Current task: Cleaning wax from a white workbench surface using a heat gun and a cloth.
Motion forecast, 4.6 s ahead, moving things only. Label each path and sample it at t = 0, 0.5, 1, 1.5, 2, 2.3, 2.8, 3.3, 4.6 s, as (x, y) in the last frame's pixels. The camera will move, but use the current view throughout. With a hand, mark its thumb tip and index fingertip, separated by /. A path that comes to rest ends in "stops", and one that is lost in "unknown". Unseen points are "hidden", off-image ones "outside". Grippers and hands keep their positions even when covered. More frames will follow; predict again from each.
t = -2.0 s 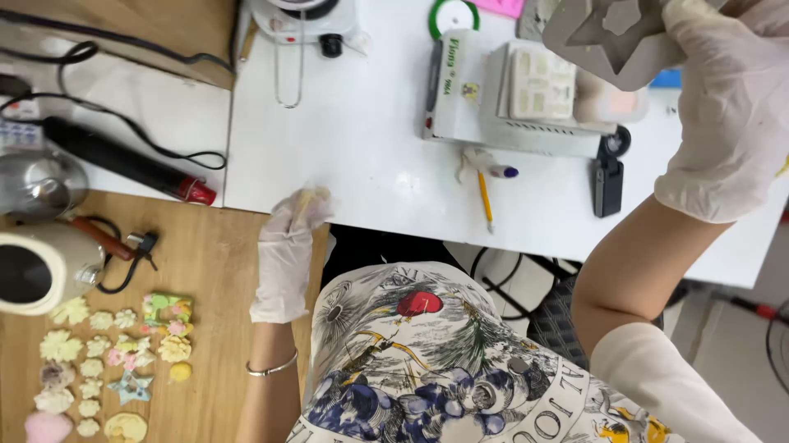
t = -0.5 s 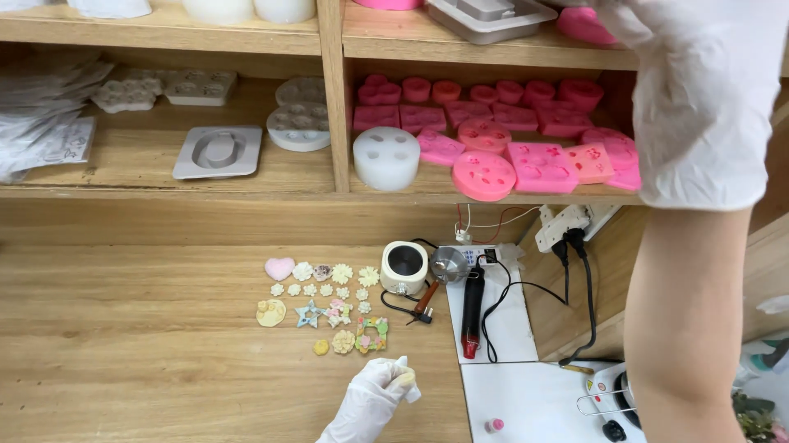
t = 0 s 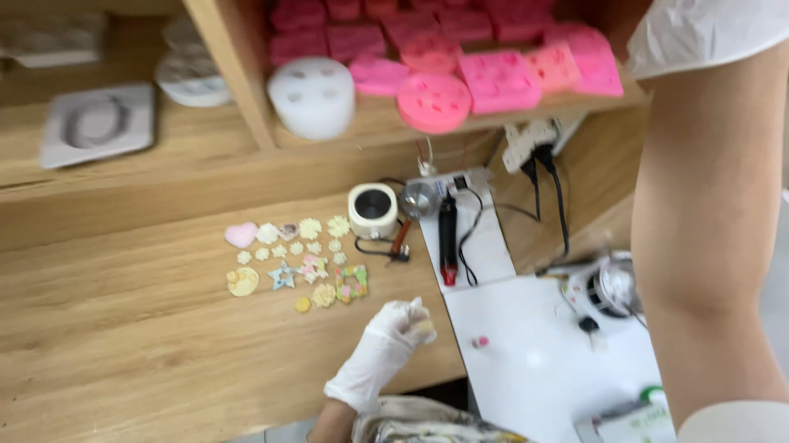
yellow-handled scraper tool: outside outside outside outside outside outside outside outside (741, 389)
small dye bottle with pink cap: (481, 342) (481, 342) (481, 342) (534, 388) (612, 424) (620, 420) (626, 433) (659, 432) (659, 432)
crumpled white tissue: (420, 320) (512, 353) outside outside outside stops
stained crumpled white tissue: (657, 431) (657, 431) (657, 431) (657, 431) (657, 431) (657, 431) (657, 431) (641, 394) (667, 390)
left hand: (427, 334)/(424, 323) (513, 364)/(496, 343) (550, 379)/(545, 322) (574, 399)/(575, 381) (631, 432)/(644, 414) (634, 436)/(639, 416) (611, 440)/(628, 430) (635, 405)/(647, 389) (675, 389)/(667, 358)

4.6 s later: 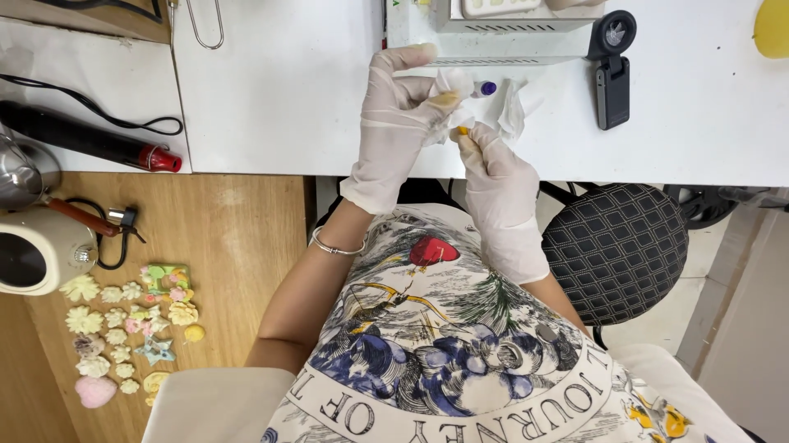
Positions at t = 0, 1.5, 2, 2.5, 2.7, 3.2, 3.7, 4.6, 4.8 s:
black heat gun with red nozzle: (86, 135) (86, 135) (86, 135) (86, 135) (86, 135) (86, 135) (86, 135) (108, 152) (93, 141)
yellow-handled scraper tool: (464, 132) (520, 133) (514, 125) (513, 119) (515, 115) (513, 138) (525, 129) (369, 118) (374, 118)
stained crumpled white tissue: (449, 98) (513, 103) (516, 99) (479, 64) (499, 76) (508, 128) (382, 90) (171, 211) (171, 211)
left hand: (452, 93)/(427, 58) (459, 68)/(467, 45) (469, 70)/(478, 50) (455, 60)/(449, 13) (462, 69)/(463, 26) (500, 100)/(496, 111) (373, 67)/(380, 66) (97, 121)/(71, 144) (101, 117)/(87, 130)
right hand: (463, 142)/(466, 126) (504, 153)/(508, 121) (498, 143)/(502, 118) (501, 130)/(483, 129) (507, 129)/(490, 124) (509, 149)/(501, 138) (518, 146)/(526, 118) (384, 123)/(379, 104) (383, 126)/(388, 98)

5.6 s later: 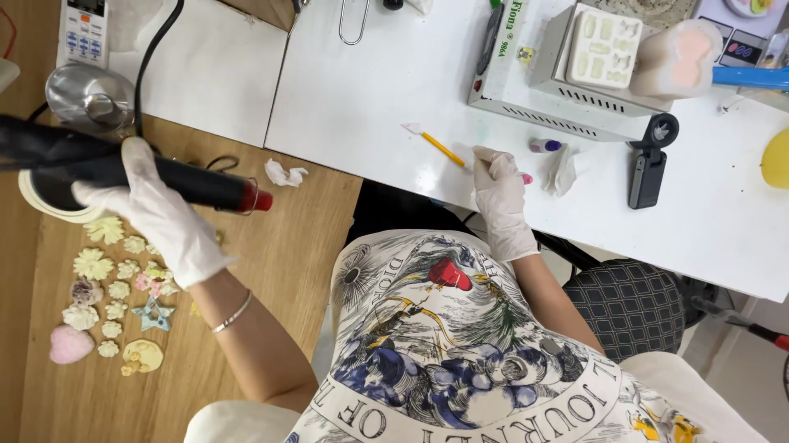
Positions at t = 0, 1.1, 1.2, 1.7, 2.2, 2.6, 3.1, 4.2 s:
black heat gun with red nozzle: (129, 169) (387, 132) (418, 145) (353, 137) (390, 163) (415, 114) (438, 60) (434, 44)
crumpled white tissue: (565, 171) (565, 171) (565, 171) (565, 171) (565, 171) (559, 169) (559, 165) (487, 158)
left hand: (145, 143)/(80, 167) (265, 74)/(366, 72) (327, 78)/(402, 75) (329, 98)/(330, 87) (411, 184)/(348, 132) (404, 115)/(372, 95) (431, 59)/(395, 43) (437, 48)/(393, 24)
right hand: (477, 161)/(479, 154) (479, 166)/(479, 157) (482, 160)/(480, 152) (484, 157)/(477, 150) (506, 183)/(506, 177) (552, 178)/(591, 164) (571, 164)/(570, 161) (511, 164)/(508, 143)

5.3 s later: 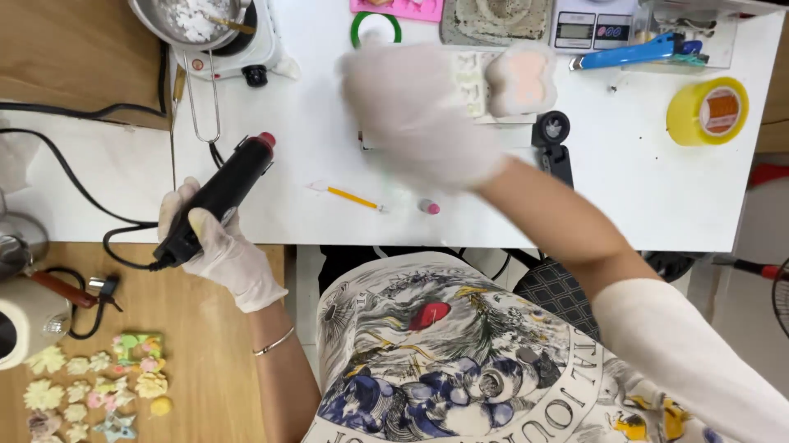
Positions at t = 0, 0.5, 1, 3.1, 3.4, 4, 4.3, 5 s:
black heat gun with red nozzle: (217, 199) (189, 190) (180, 198) (205, 157) (206, 136) (212, 145) (243, 129) (140, 120)
folded white wiping cloth: hidden hidden hidden hidden (708, 170) (422, 313) (395, 299) (370, 276)
white Fiona box-shaped machine: (493, 129) (398, 64) (440, 65) (476, 96) stops
left hand: (195, 208)/(175, 193) (167, 213)/(139, 198) (157, 216)/(132, 203) (198, 150)/(159, 150) (225, 124)/(181, 114) (229, 133)/(190, 118) (256, 118)/(221, 104) (174, 104)/(144, 90)
right hand: (382, 78)/(378, 72) (317, 42)/(314, 19) (359, 43)/(352, 23) unknown

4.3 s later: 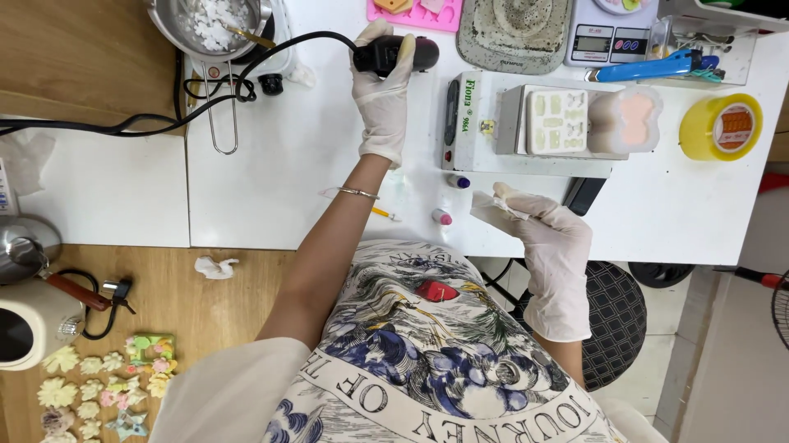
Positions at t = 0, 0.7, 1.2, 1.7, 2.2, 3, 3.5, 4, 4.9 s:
black heat gun with red nozzle: (394, 54) (317, 30) (326, 33) (335, 35) (342, 37) (326, 41) (340, 36) (319, 82) (309, 76)
folded white wiping cloth: (496, 210) (472, 192) (470, 187) (467, 187) (466, 187) (467, 186) (461, 175) (409, 122) (337, 49)
left hand: (411, 46)/(386, 30) (351, 22)/(329, 8) (336, 11)/(324, 7) (333, 12)/(324, 19) (334, 23)/(323, 31) (326, 40)/(312, 40) (340, 18)/(323, 24) (352, 81)/(314, 53) (341, 78)/(304, 50)
right hand: (502, 206)/(506, 200) (483, 191)/(484, 182) (475, 181)/(479, 177) (478, 187)/(479, 178) (480, 190)/(478, 178) (480, 190)/(478, 175) (470, 177)/(469, 162) outside (360, 62)/(340, 61)

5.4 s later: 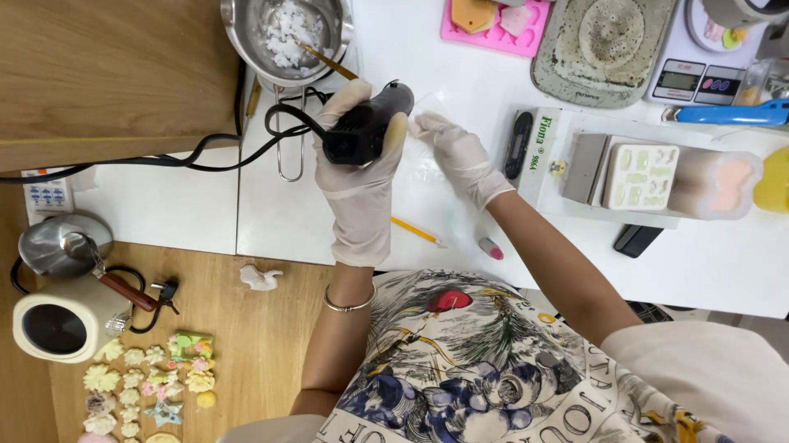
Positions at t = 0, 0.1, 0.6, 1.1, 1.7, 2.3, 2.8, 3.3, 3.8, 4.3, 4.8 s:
black heat gun with red nozzle: (367, 123) (369, 127) (428, 96) (475, 91) (416, 141) (378, 161) (354, 170) (335, 168) (387, 119) (403, 117) (391, 128)
folded white wiping cloth: (425, 113) (447, 82) (491, 95) (507, 94) (448, 115) (405, 159) (408, 154) (426, 88) (460, 70) (481, 110) (477, 114)
left hand: (403, 124)/(363, 95) (404, 126)/(367, 97) (457, 97)/(427, 77) (500, 84)/(472, 68) (444, 131)/(411, 111) (415, 151)/(375, 128) (389, 161)/(352, 142) (365, 161)/(323, 143) (421, 116)/(388, 101) (442, 116)/(402, 90) (420, 122)/(388, 107)
right hand: (423, 131)/(414, 117) (429, 95)/(426, 93) (479, 110)/(468, 111) (488, 115)/(497, 88) (446, 127)/(447, 104) (408, 174)/(397, 158) (411, 168)/(399, 150) (425, 109)/(407, 90) (453, 73)/(448, 60) (467, 134)/(463, 112) (468, 146)/(458, 119)

